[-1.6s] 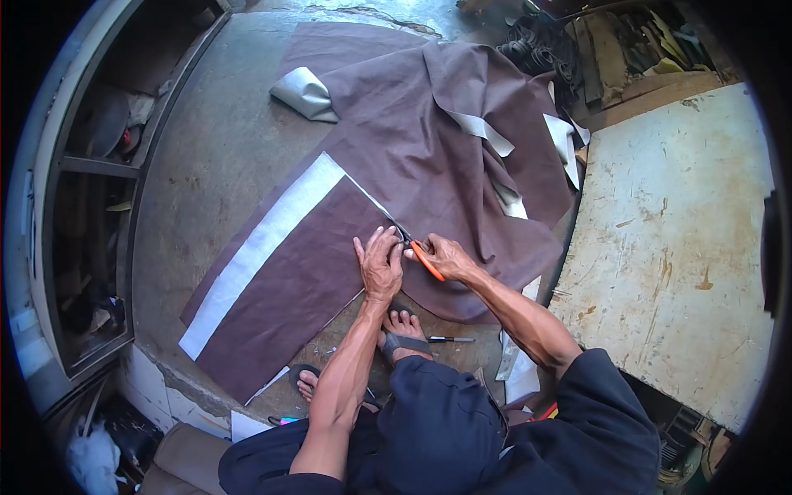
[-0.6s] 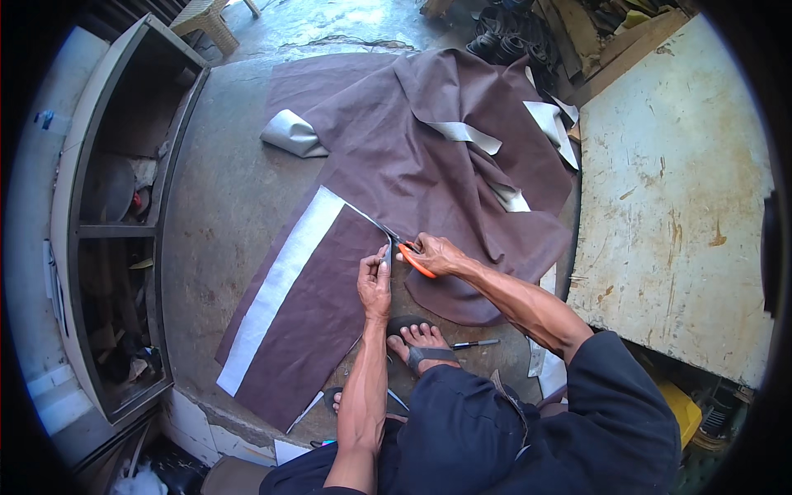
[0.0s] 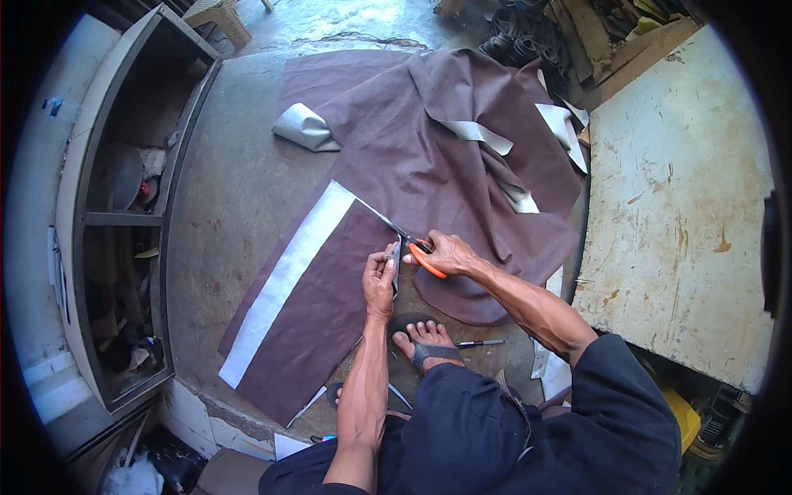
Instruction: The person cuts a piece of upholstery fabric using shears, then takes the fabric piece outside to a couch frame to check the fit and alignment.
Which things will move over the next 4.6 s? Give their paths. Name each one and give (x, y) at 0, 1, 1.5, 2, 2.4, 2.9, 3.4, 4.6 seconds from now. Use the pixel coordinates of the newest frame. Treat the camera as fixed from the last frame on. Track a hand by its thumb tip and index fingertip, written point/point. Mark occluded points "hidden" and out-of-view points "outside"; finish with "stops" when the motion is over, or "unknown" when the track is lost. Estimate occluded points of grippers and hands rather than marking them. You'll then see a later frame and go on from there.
orange-handled shears: (416, 249) (404, 241) (400, 236) (389, 227) (384, 217) (373, 205) (382, 211) (567, 246)
rectangular brown fabric panel: (319, 312) (314, 313) (314, 312) (309, 323) (311, 322) (308, 326) (315, 318) (329, 306)
left hand: (392, 261)/(390, 256) (395, 264)/(392, 262) (400, 261)/(399, 259) (403, 259)/(400, 258) (408, 257)/(404, 256) (410, 257)/(408, 256) (410, 258)/(407, 256) (472, 306)/(470, 274)
right hand: (406, 258)/(434, 250) (391, 244)/(418, 244) (387, 239)/(416, 241) (376, 229)/(406, 231) (370, 216)/(399, 222) (358, 206)/(388, 208) (367, 211)/(396, 214) (452, 174)/(494, 126)

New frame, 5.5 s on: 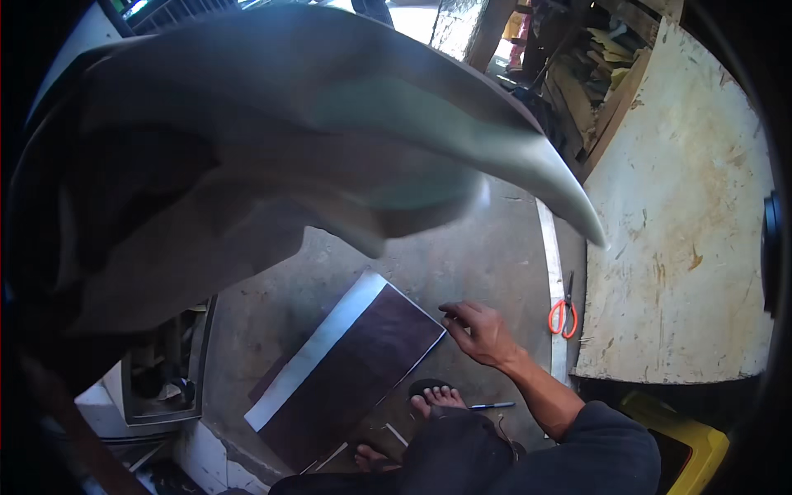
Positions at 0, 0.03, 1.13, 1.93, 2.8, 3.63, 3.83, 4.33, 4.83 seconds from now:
orange-handled shears: (564, 312) (564, 312) (564, 312) (564, 312) (564, 312) (491, 345) (440, 384) (418, 372) (443, 377)
large brown upholstery sheet: (260, 148) (248, 134) hidden hidden hidden hidden hidden hidden hidden
rectangular brown fabric panel: (353, 377) (353, 377) (348, 367) (324, 318) (326, 274) (318, 281) (318, 284) (321, 279) (338, 287)
small curled fabric scrap: hidden hidden (312, 225) (330, 219) hidden hidden hidden hidden hidden
left hand: (82, 294)/(71, 280) (70, 323)/(58, 311) (331, 392)/(307, 386) (324, 307)/(308, 292) (361, 298)/(351, 281) (383, 357)/(374, 339) (385, 354)/(379, 339) (396, 347)/(393, 341) (418, 358)/(418, 353)
right hand: (448, 322)/(447, 308) (443, 325)/(441, 311) (414, 298)/(418, 290) (347, 255)/(344, 237) (553, 339)/(565, 320) (495, 352)/(502, 346) (435, 384)/(447, 391) (413, 373)/(427, 382) (439, 381)/(451, 388)

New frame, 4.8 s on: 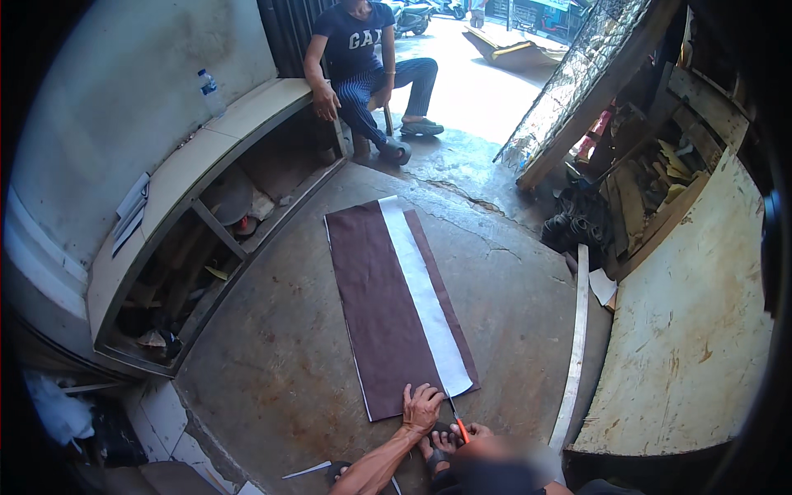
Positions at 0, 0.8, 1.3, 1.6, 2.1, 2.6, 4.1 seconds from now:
orange-handled shears: (459, 424) (458, 421) (461, 424) (461, 427) (461, 425) (459, 423) (449, 407)
left hand: (440, 400)/(442, 396) (441, 398)/(442, 394) (441, 398)/(442, 394) (442, 398)/(443, 394) (442, 400)/(442, 395) (442, 400)/(442, 395) (425, 387)/(426, 385)
right hand: (454, 428)/(460, 438) (454, 425)/(460, 435) (455, 425)/(462, 437) (456, 424)/(460, 437) (453, 423)/(461, 435) (451, 422)/(460, 434) (439, 402)/(451, 414)

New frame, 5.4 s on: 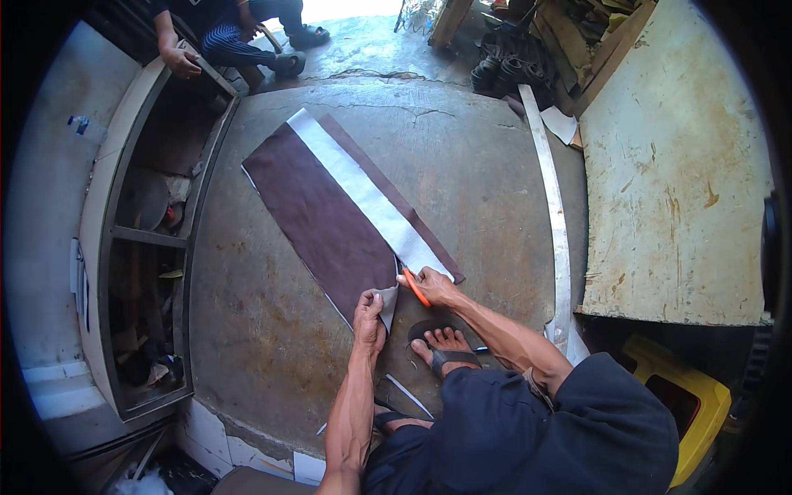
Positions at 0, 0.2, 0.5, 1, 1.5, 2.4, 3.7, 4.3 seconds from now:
orange-handled shears: (411, 280) (409, 278) (405, 273) (404, 267) (399, 259) (383, 242) (367, 219) (355, 204)
rectangular brown fabric panel: (328, 225) (326, 225) (325, 226) (325, 225) (324, 224) (326, 224) (334, 244) (332, 242)
left hand: (378, 295)/(380, 291) (376, 296)/(378, 293) (376, 299)/(376, 296) (377, 302)/(377, 298) (379, 306)/(379, 302) (383, 310)/(384, 308) (441, 321)/(436, 296) (443, 321)/(438, 297)
right hand: (398, 278)/(423, 287) (396, 275)/(419, 285) (393, 270)/(417, 282) (390, 264)/(414, 276) (384, 256)/(410, 268) (371, 239)/(396, 253) (352, 212)/(379, 230) (342, 199)/(367, 216)

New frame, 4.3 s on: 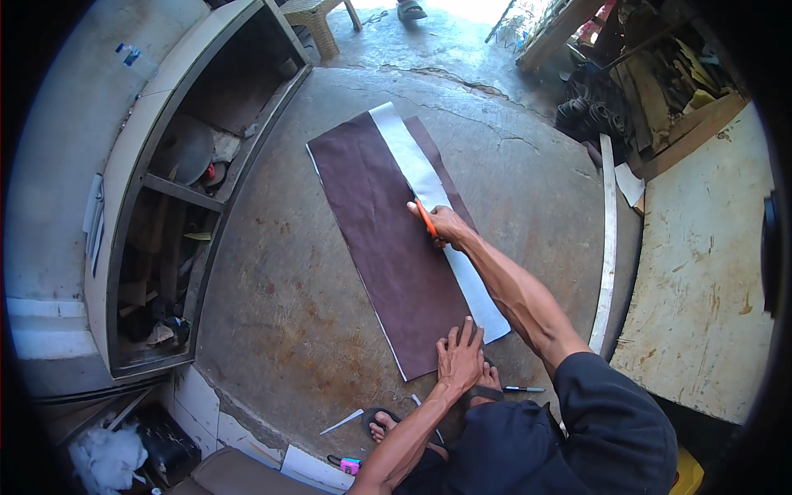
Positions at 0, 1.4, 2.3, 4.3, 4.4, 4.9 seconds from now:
orange-handled shears: (423, 215) (407, 185) (400, 166) (494, 146) stops
rectangular brown fabric panel: (387, 247) (381, 246) (382, 242) (381, 236) (379, 238) (350, 310)
long white and brown fabric strip: (433, 192) (433, 192) (433, 192) (433, 192) (433, 192) (437, 250)
left hand: (480, 354)/(482, 329) (482, 356)/(484, 331) (484, 358)/(485, 333) (439, 325)/(425, 301) (433, 324)/(419, 301) (449, 318)/(411, 282)
right hand: (411, 208)/(432, 230) (395, 173)/(416, 199) (382, 153)/(402, 174) (459, 213)/(477, 191) (450, 240)/(469, 215) (452, 263)/(453, 267)

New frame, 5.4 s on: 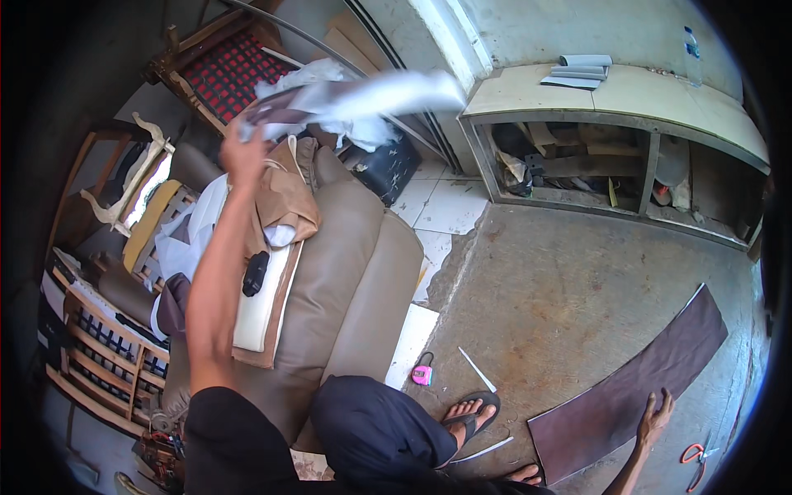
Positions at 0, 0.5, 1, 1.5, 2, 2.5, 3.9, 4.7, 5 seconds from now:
orange-handled shears: (699, 459) (699, 459) (699, 459) (699, 459) (699, 459) (699, 459) (700, 450) (647, 462) (605, 478)
rectangular brown fabric panel: (631, 390) (631, 390) (631, 390) (635, 402) (624, 399) (618, 361) (606, 350) stops
small black handheld device: (255, 273) (253, 259) (512, 126) (533, 68) stops
left hand: (266, 125)/(253, 115) (256, 265)/(246, 253) (519, 132)/(512, 116) (566, 408)/(575, 379) (534, 370)/(534, 369) (570, 334)/(579, 304) (547, 313)/(550, 278) (596, 440)/(613, 423) (584, 441)/(603, 430)
right hand: (654, 397)/(665, 388) (642, 405)/(659, 389) (614, 441)/(641, 428) (625, 443)/(645, 439) (639, 425)/(655, 418) (648, 423)/(652, 430) (688, 439)/(700, 446) (631, 476)/(640, 476) (586, 487)/(591, 489)

